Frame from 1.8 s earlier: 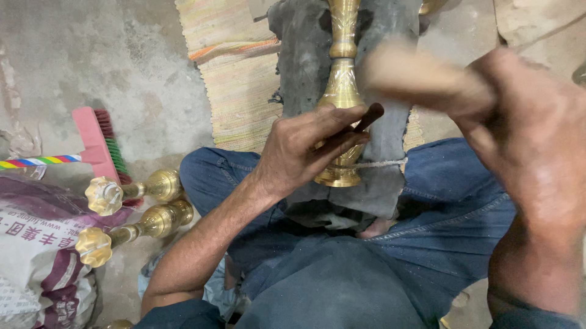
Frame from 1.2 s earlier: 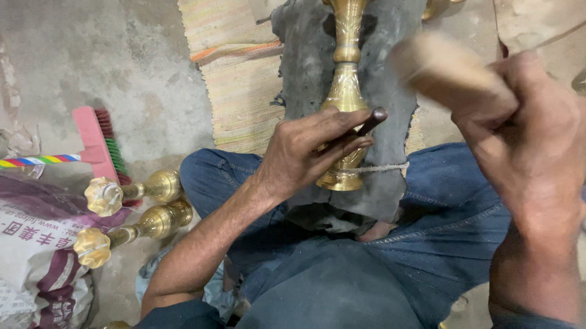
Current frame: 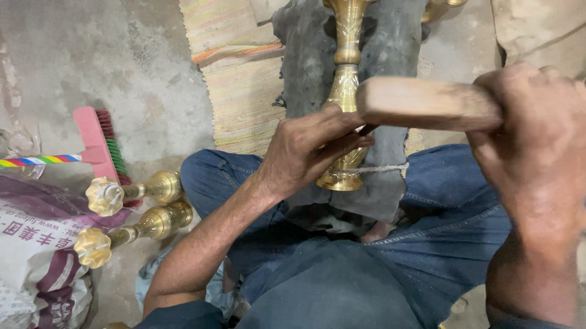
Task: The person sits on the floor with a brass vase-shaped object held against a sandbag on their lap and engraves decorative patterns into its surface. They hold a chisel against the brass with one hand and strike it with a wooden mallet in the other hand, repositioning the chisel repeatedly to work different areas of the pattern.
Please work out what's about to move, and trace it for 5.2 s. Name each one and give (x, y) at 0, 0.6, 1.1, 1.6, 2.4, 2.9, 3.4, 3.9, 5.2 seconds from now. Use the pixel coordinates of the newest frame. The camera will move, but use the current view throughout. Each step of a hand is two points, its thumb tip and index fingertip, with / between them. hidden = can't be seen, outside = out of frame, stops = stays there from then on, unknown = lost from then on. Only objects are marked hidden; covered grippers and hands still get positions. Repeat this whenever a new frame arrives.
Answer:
wooden block mallet: (449, 106) (444, 111) (459, 104) (421, 96) (409, 67) (412, 72) (414, 74) (420, 70) (417, 81)
dark metal chisel: (361, 133) (360, 135) (328, 103) (352, 113) (354, 114) (354, 116) (353, 117) (356, 115) (359, 117)
left hand: (365, 146)/(372, 115) (366, 149)/(375, 123) (335, 118)/(342, 100) (357, 134)/(350, 101) (358, 132)/(347, 106) (361, 129)/(355, 103) (360, 133)/(355, 106) (362, 133)/(357, 104) (363, 136)/(362, 104)
right hand: (465, 119)/(483, 92) (459, 121)/(486, 94) (455, 117)/(480, 107) (440, 120)/(444, 92) (440, 78)/(450, 39) (446, 75)/(457, 45) (449, 75)/(460, 46) (444, 78)/(466, 56) (438, 94)/(456, 66)

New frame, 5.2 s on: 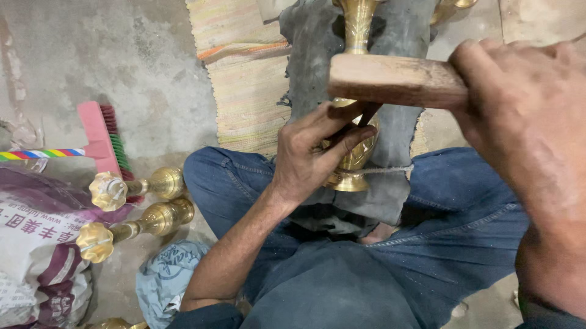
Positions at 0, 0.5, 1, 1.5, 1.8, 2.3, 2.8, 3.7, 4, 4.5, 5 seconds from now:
wooden block mallet: (423, 83) (496, 18) (431, 88) (429, 89) (421, 90) (427, 83) (440, 65) (419, 101) (423, 96) (383, 99) (380, 91)
dark metal chisel: (364, 118) (364, 116) (362, 119) (360, 122) (358, 121) (359, 121) (360, 119) (354, 131) (357, 130) (285, 141) (299, 135)
left hand: (368, 138)/(367, 106) (368, 138)/(367, 101) (364, 139)/(362, 109) (363, 138)/(363, 110) (361, 137)/(360, 110) (359, 142)/(362, 111) (357, 141)/(359, 109) (356, 140)/(361, 115) (352, 146)/(355, 121) (293, 144)/(287, 124) (311, 145)/(303, 121)
right hand: (444, 97)/(464, 70) (467, 74)/(486, 74) (460, 95)/(477, 70) (448, 87)/(470, 70) (449, 99)/(465, 79) (456, 94)/(471, 68) (444, 94)/(465, 66) (449, 105)/(462, 79) (437, 105)/(455, 81) (359, 129)/(373, 95) (352, 123)/(370, 90)

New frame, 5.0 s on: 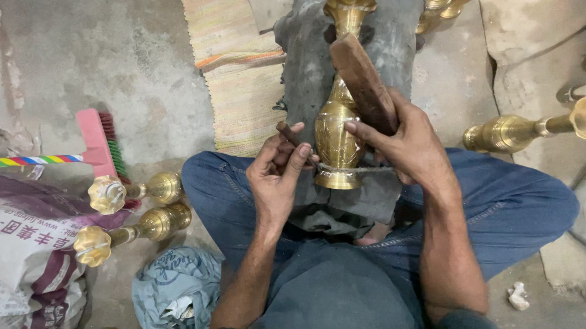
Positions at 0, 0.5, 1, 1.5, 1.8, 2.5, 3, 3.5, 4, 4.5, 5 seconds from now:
wooden block mallet: (373, 96) (364, 91) (354, 88) (373, 96) (373, 93) (415, 91) (457, 96) (463, 76) (439, 96) (430, 99) (432, 89)
dark metal chisel: (295, 140) (302, 140) (292, 140) (296, 133) (308, 125) (365, 124) stops
left hand: (307, 149)/(299, 126) (314, 148)/(304, 122) (302, 147)/(291, 123) (307, 142)/(297, 118) (320, 137)/(312, 109) (362, 141)/(371, 108) (360, 143)/(367, 111) (359, 144)/(365, 111) (361, 143)/(368, 113) stops
right hand: (346, 127)/(362, 95) (338, 132)/(361, 93) (327, 130)/(366, 82) (358, 115)/(368, 88) (359, 110)/(368, 99) (418, 123)/(429, 81) (451, 111)/(467, 92) (455, 113)/(477, 97) (442, 107)/(469, 103) (459, 117)/(474, 105) (451, 104)/(474, 92)

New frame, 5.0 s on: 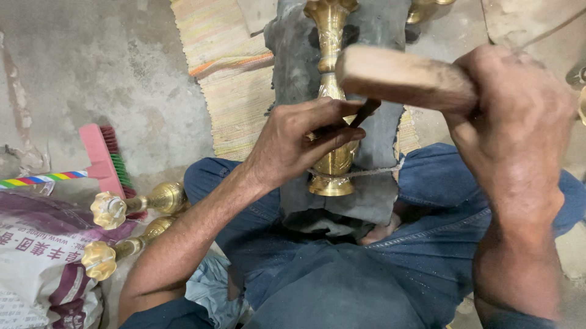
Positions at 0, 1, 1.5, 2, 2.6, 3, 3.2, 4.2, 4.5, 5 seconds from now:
wooden block mallet: (426, 83) (398, 85) (396, 80) (431, 62) (418, 69) (422, 81) (421, 94) (400, 97) (404, 89) (399, 98)
dark metal chisel: (359, 118) (359, 120) (360, 117) (369, 108) (371, 109) (366, 117) (361, 124) (358, 130) (360, 127) (353, 130)
left hand: (354, 142)/(359, 116) (355, 140)/(360, 114) (357, 136)/(365, 107) (365, 134)/(372, 101) (365, 134)/(374, 102) (362, 140)/(369, 111) (357, 143)/(362, 118) (357, 147)/(360, 123) (357, 146)/(360, 119) (354, 146)/(355, 122)
right hand: (447, 97)/(470, 84) (421, 86)/(441, 66) (417, 81)/(432, 70) (430, 78)/(455, 68) (434, 80)/(457, 59) (437, 87)/(456, 69) (433, 99)/(456, 76) (434, 105)/(444, 86) (440, 104)/(443, 85) (439, 116)/(448, 96)

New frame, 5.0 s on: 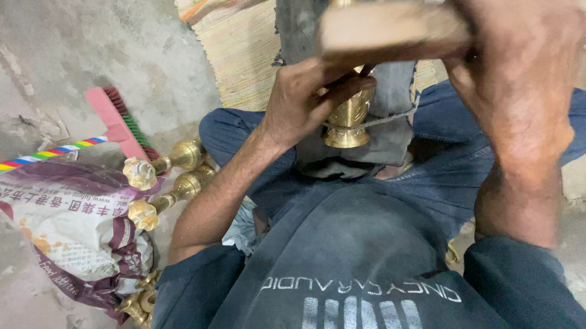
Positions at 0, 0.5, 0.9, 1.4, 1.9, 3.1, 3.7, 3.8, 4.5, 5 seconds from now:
wooden block mallet: (417, 29) (420, 32) (420, 30) (423, 25) (426, 20) hidden (421, 18) (429, 18) (490, 18) (449, 2)
dark metal chisel: (365, 71) (362, 66) (365, 65) (368, 56) (367, 53) (366, 57) (363, 54) (368, 48) (371, 45) (374, 44)
left hand: (366, 89)/(368, 63) (361, 84)/(365, 58) (362, 87)/(370, 55) (361, 83)/(363, 46) (362, 82)/(367, 43) (359, 84)/(362, 46) (362, 78)/(369, 44) (363, 77)/(369, 41) (365, 72)/(375, 34) (366, 72)/(377, 37)
right hand: (460, 48)/(472, 24) (464, 50)/(478, 38) (465, 45)/(482, 41) (464, 42)/(483, 48) (463, 38)/(485, 54) (470, 34)/(482, 49) (466, 36)/(480, 39) (466, 36)/(481, 38) (459, 40)/(476, 49) (454, 38)/(485, 41)

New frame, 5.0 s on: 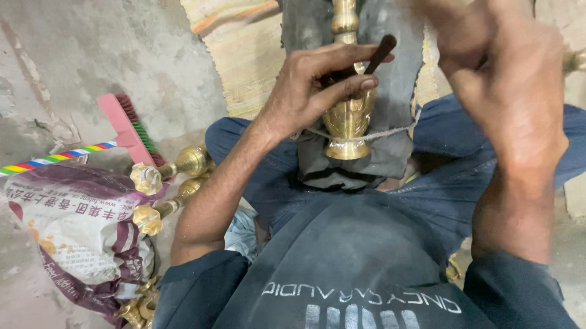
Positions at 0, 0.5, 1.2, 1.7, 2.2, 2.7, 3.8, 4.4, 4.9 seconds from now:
wooden block mallet: (451, 20) (436, 29) (434, 19) outside outside outside outside (436, 6) (470, 8)
dark metal chisel: (376, 59) (376, 60) (360, 51) (366, 54) (367, 51) (369, 50) stops
left hand: (369, 85)/(379, 53) (368, 87)/(376, 58) (359, 80)/(365, 53) (365, 86)/(369, 56) (366, 82)/(373, 54) (369, 75)/(376, 43) (368, 76)/(376, 45) (370, 76)/(378, 51) (367, 74)/(376, 43)
right hand: (456, 55)/(486, 58) (466, 54)/(483, 32) (453, 46)/(457, 18) (444, 7)/outside (447, 32)/(455, 8) (462, 21)/outside (454, 40)/(463, 7) (451, 24)/(483, 30) (444, 41)/(469, 22)

